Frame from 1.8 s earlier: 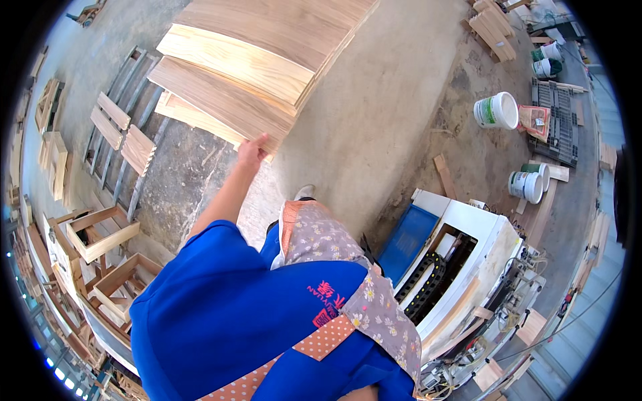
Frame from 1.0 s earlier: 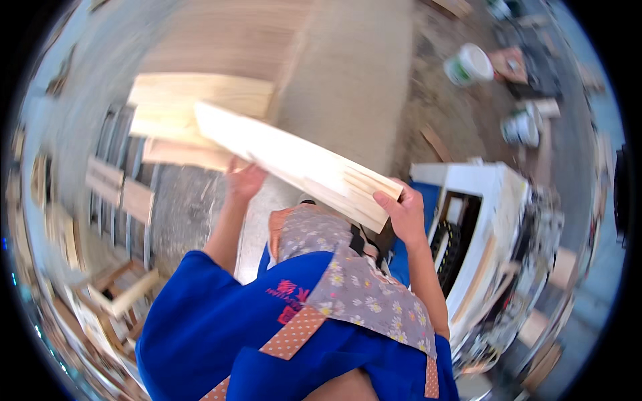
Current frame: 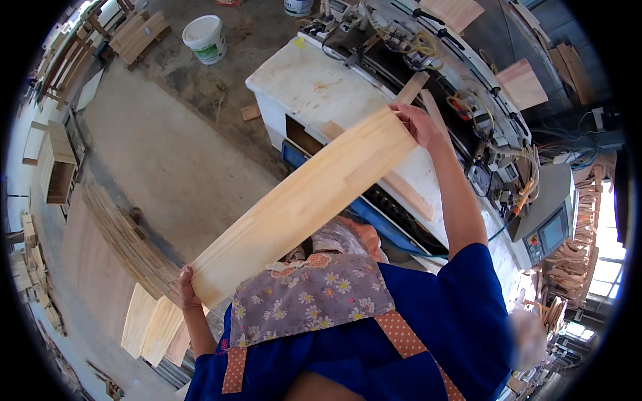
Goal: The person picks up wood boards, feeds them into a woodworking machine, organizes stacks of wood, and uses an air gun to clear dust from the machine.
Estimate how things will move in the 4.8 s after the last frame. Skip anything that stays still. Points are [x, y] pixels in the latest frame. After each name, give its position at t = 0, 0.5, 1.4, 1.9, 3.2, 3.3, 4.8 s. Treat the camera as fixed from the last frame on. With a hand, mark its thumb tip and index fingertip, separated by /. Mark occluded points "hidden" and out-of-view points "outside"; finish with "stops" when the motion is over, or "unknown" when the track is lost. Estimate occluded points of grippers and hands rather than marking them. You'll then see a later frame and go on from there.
pale yellow wide wood board: [299, 204] [298, 162] [331, 123] [345, 115] [359, 99] stops
narrow tan wood strip: [409, 92] [412, 105] [424, 109] [424, 109] [424, 109] [424, 109] [400, 89]
left hand: [186, 267]/[194, 266] [212, 237]/[225, 232] [250, 175]/[257, 175] [301, 146]/[287, 161] [348, 126]/[347, 99] [354, 125]/[354, 97] [367, 116]/[364, 88]
right hand: [400, 103]/[388, 109] [402, 108]/[398, 103] [361, 109]/[352, 114] [367, 101]/[362, 109] [371, 98]/[366, 103] [371, 98]/[366, 102] [389, 109]/[402, 89]

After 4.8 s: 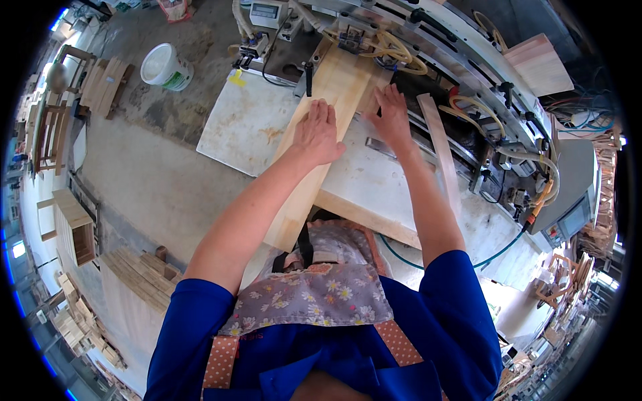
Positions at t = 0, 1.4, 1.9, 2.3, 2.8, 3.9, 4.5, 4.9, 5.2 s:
pale yellow wide wood board: [316, 142] [311, 139] [295, 158] [292, 169] [260, 214] stops
tan wide wood board with dark grain: hidden hidden [225, 356] [225, 356] [225, 356] [219, 355] [241, 350] [251, 368] [197, 392]
left hand: [335, 142]/[326, 106] [247, 64]/[257, 69] [263, 79]/[271, 90] [272, 197]/[274, 202] [248, 290]/[255, 289] [246, 305]/[249, 322] [281, 331]/[285, 327] [288, 338]/[288, 333] [223, 355]/[224, 353]
right hand: [365, 119]/[376, 90] [350, 123]/[340, 129] [353, 113]/[344, 116] [357, 100]/[354, 107] [354, 108]/[370, 100] [288, 162]/[301, 146] [293, 161]/[300, 160] [277, 203]/[282, 196] [268, 232]/[272, 225]

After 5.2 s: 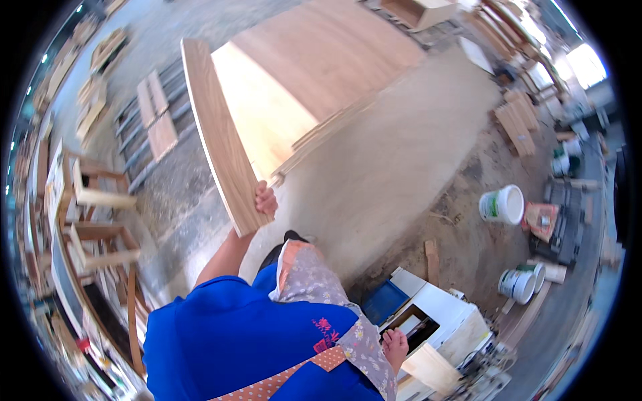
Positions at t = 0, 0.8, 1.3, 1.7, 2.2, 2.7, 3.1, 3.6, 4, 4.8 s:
tan wide wood board with dark grain: [221, 140] outside outside outside outside outside outside outside outside outside
left hand: [253, 189]/[257, 195] [396, 361]/[389, 349] [374, 400]/[379, 395] outside outside outside outside outside outside outside
right hand: [398, 332]/[396, 329] outside/[427, 400] outside outside outside outside outside outside/[302, 397] outside outside

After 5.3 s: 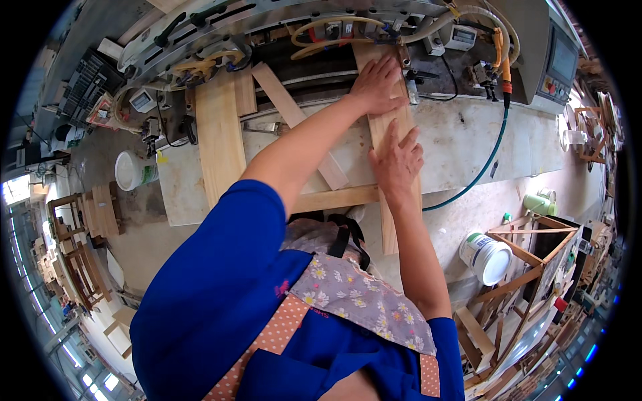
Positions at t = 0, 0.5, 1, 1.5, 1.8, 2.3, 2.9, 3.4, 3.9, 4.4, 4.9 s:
tan wide wood board with dark grain: [391, 135] [395, 139] [397, 140] [398, 142] [395, 141] [393, 145] [386, 147] [385, 145] [384, 145] [383, 147] [379, 148]
narrow pinkish wood strip: [299, 122] [318, 104] [359, 95] [357, 83] stops
left hand: [402, 97]/[394, 65] [339, 110]/[327, 84] [364, 116]/[361, 78] [356, 124]/[358, 76] [363, 123]/[352, 92] [383, 121]/[383, 124] [369, 123]/[370, 129] [372, 123]/[373, 132] [369, 123]/[371, 134] [370, 123]/[369, 133] [368, 119]/[368, 128]
right hand: [375, 153]/[397, 121] [377, 151]/[399, 121] [377, 151]/[400, 121] [375, 151]/[398, 121] [374, 151]/[399, 120] [378, 151]/[401, 123] [488, 90]/[482, 90] [486, 90]/[483, 91] [485, 91]/[482, 93] [433, 119]/[427, 121] [406, 141]/[411, 120]

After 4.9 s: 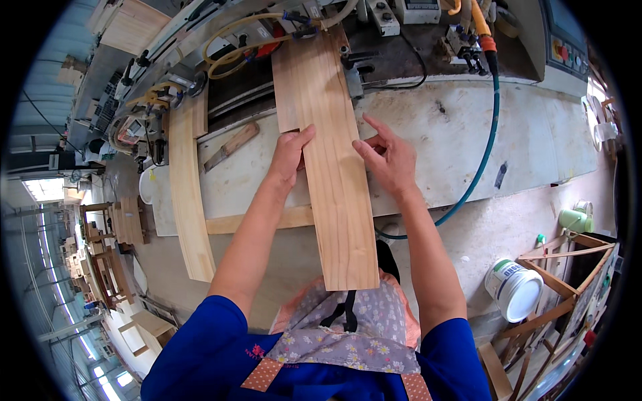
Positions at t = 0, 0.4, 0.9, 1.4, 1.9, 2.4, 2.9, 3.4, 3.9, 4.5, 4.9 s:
tan wide wood board with dark grain: [334, 160] [342, 169] [347, 183] [352, 175] [349, 175] [345, 177] [343, 191] [346, 183] [346, 170] [345, 156] [338, 154]
left hand: [312, 127]/[320, 138] [316, 124]/[326, 135] [322, 155]/[331, 165] [323, 154]/[330, 161] [321, 159]/[328, 167] [312, 160]/[309, 173] [305, 157]/[300, 174] [311, 161]/[308, 175] [311, 151]/[317, 164] [319, 127]/[325, 137] [315, 121]/[322, 132]
right hand: [355, 146]/[367, 120] [355, 153]/[365, 119] [366, 182]/[372, 153] [371, 180]/[377, 153] [365, 182]/[373, 150] [355, 171]/[359, 141] [351, 168]/[356, 141] [358, 166]/[361, 141] [358, 162]/[365, 144] [360, 163]/[368, 172] [356, 153]/[364, 168]

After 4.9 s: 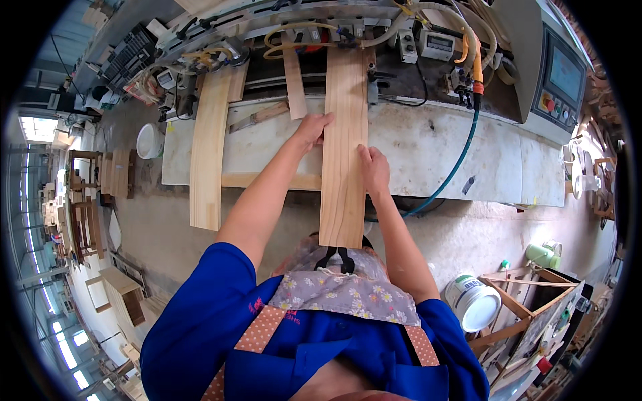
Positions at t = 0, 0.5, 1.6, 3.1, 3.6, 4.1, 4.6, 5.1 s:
narrow pinkish wood strip: [294, 78] [295, 72] [321, 81] stops
left hand: [334, 113]/[336, 123] [311, 93]/[296, 84] [314, 121]/[319, 89] [329, 129]/[336, 135] [304, 146]/[298, 139] [299, 157]/[293, 138] [299, 157]/[292, 138] [303, 143]/[289, 124]
right hand: [361, 145]/[363, 158] [367, 141]/[366, 156] [366, 144]/[367, 158] [466, 100]/[459, 102] [528, 124]/[518, 112] [548, 95]/[557, 114] [558, 111]/[550, 114] [412, 77]/[400, 80]

